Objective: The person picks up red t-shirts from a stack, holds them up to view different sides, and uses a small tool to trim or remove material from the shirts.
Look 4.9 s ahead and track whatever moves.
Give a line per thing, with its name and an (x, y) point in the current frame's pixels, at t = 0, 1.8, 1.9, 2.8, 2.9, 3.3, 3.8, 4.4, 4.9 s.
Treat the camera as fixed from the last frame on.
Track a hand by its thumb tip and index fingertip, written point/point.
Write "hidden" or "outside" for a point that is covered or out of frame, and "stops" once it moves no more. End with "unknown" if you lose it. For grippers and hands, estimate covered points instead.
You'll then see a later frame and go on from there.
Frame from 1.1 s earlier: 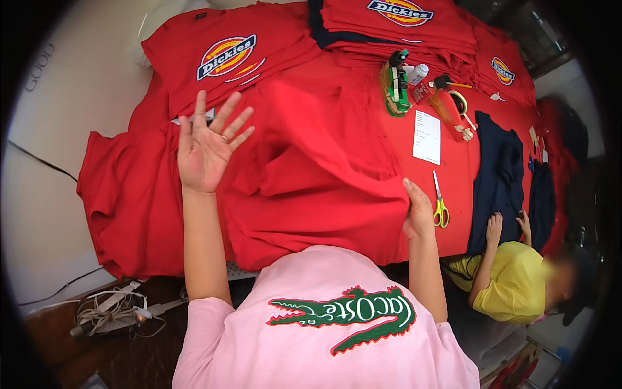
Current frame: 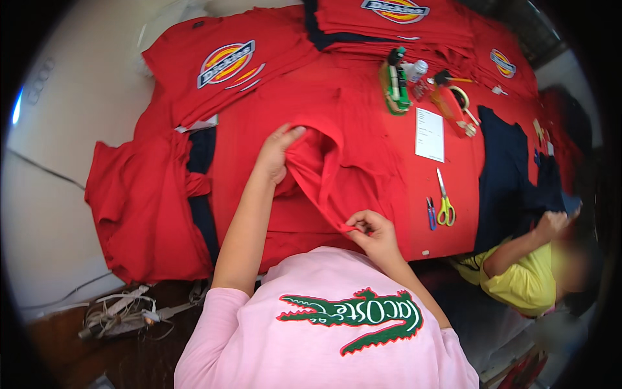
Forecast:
red t-shirt: (326, 185) (326, 189) (326, 189) (330, 247) (331, 201) (325, 163) (326, 160) (323, 153) (325, 161)
left hand: (299, 126)/(302, 123) (251, 191)/(245, 185) (253, 197)/(246, 191) (144, 248)/(137, 216) (154, 162)/(156, 133) (236, 213)/(237, 204) (257, 221)/(248, 215) (245, 128)/(242, 130) (207, 169)/(219, 157)
right hand: (348, 232)/(350, 225) (419, 200)/(415, 200) (417, 200)/(414, 200) (508, 219)/(504, 212) (499, 161)/(493, 147) (416, 205)/(416, 191) (412, 203)/(421, 188) (394, 113)/(400, 106) (442, 115)/(435, 112)

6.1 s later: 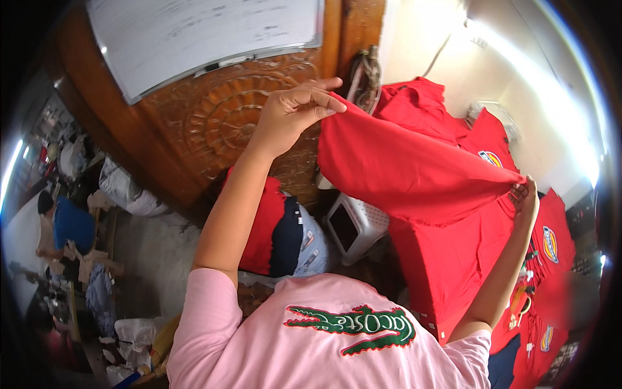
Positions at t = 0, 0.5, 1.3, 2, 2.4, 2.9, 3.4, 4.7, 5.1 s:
red t-shirt: (413, 170) (305, 203) (255, 145) (252, 204) stops
red t-shirt: (452, 253) (452, 253) (452, 253) (452, 253) (452, 253) (462, 239) (465, 236) (358, 184) (317, 203)
left hand: (334, 110)/(341, 105) (267, 155)/(275, 157) (179, 132)/(180, 127) (241, 272)/(240, 273) (338, 230)/(340, 225) (414, 210)/(411, 198) (433, 197)/(427, 204) (280, 143)/(278, 137) (313, 159)/(315, 153)
right hand: (525, 177)/(523, 177) (294, 145)/(301, 130) (276, 131)/(277, 125) (336, 260)/(329, 250) (423, 297)/(429, 288) (454, 304)/(458, 308) (466, 286)/(467, 291) (460, 208)/(457, 192) (356, 157)/(348, 159)

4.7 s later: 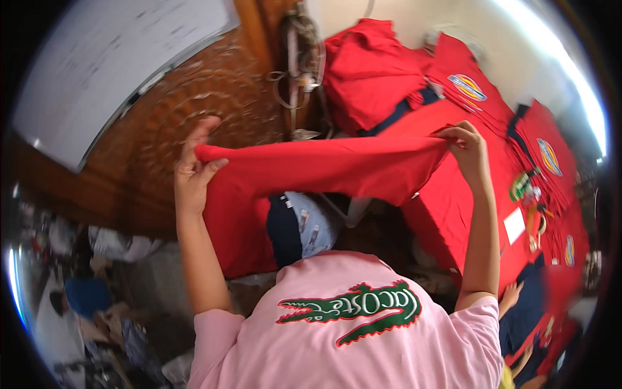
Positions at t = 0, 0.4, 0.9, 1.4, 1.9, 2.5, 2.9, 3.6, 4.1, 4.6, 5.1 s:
red t-shirt: (326, 167) (282, 219) (215, 182) (146, 239) (163, 182) (170, 222) (177, 150) (213, 206) (235, 201) (238, 194) (238, 194)
red t-shirt: (457, 194) (457, 194) (457, 194) (457, 194) (457, 194) (457, 194) (457, 194) (457, 194) (457, 194) (457, 194) (518, 135)
left hand: (226, 150)/(221, 144) (261, 162)/(263, 151) (179, 148)/(184, 146) (119, 215)/(125, 212) (147, 139)/(151, 138) (180, 179)/(186, 181) (193, 186)/(194, 188) (241, 202)/(217, 209) (239, 205)/(235, 187) (292, 140)/(294, 140) (419, 143)/(414, 141)
right hand: (451, 147)/(443, 131) (314, 135)/(304, 143) (274, 128)/(272, 126) (214, 264)/(210, 258) (160, 282)/(149, 242) (142, 316)/(129, 264) (144, 297)/(123, 272) (357, 225)/(358, 219) (391, 291)/(396, 284) (479, 236)/(480, 237) (491, 221)/(488, 225)

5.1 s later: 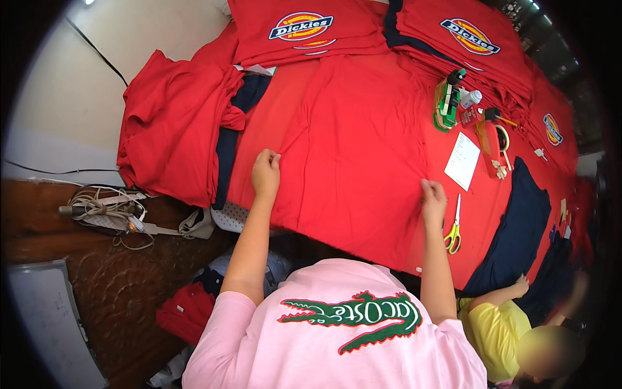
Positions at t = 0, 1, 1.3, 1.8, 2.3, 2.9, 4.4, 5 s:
red t-shirt: (352, 160) (340, 170) (345, 174) (345, 173) (369, 180) (363, 182) (335, 183) (347, 182)
left hand: (279, 156)/(273, 157) (249, 173)/(256, 155) (260, 190)/(263, 183) (263, 196)/(259, 189) (286, 208)/(278, 182) (293, 203)/(291, 195) (245, 158)/(251, 156) (274, 168)/(269, 160)
right hand: (425, 181)/(424, 186) (391, 232)/(407, 218) (376, 257)/(377, 250) (390, 258)/(391, 253) (463, 264)/(469, 260) (444, 252)/(455, 245) (432, 232)/(434, 228) (446, 227)/(448, 219)

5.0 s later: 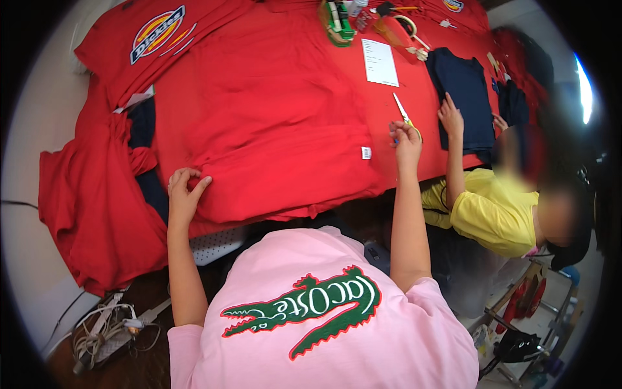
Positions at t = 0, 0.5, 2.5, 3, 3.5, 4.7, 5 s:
red t-shirt: (282, 146) (292, 140) (368, 126) (356, 131) (368, 123) (358, 137) (349, 138)
left hand: (208, 179)/(197, 175) (235, 173)/(224, 166) (388, 181)/(384, 179) (386, 170)/(383, 176) (379, 164)/(379, 173) (368, 181)/(363, 180) (369, 177)/(360, 174)
right hand: (398, 129)/(396, 122) (363, 138)/(364, 124) (415, 171)/(397, 151) (403, 166)/(397, 169) (389, 176)/(381, 185) (393, 180)/(382, 182) (378, 168)/(368, 169)

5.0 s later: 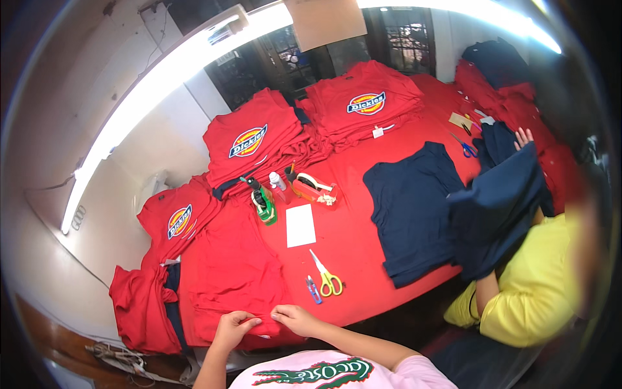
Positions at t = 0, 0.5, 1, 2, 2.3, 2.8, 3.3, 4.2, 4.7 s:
red t-shirt: (238, 297) (250, 299) (246, 297) (198, 301) (196, 303) (203, 308) (207, 312) (224, 314) (206, 308)
left hand: (258, 322)/(256, 320) (268, 324)/(265, 325) (253, 316)/(253, 325) (194, 302)/(202, 306) (193, 301)/(200, 309) (197, 324)/(199, 320) (183, 324)/(183, 319) (222, 334)/(215, 322) (201, 314)/(201, 300)
right hand: (273, 317)/(273, 317) (278, 325)/(278, 325) (266, 314)/(269, 318) (209, 292)/(215, 302) (208, 294)/(214, 303) (235, 282)/(235, 284) (278, 271)/(274, 273) (235, 313)/(238, 311) (204, 286)/(206, 281)

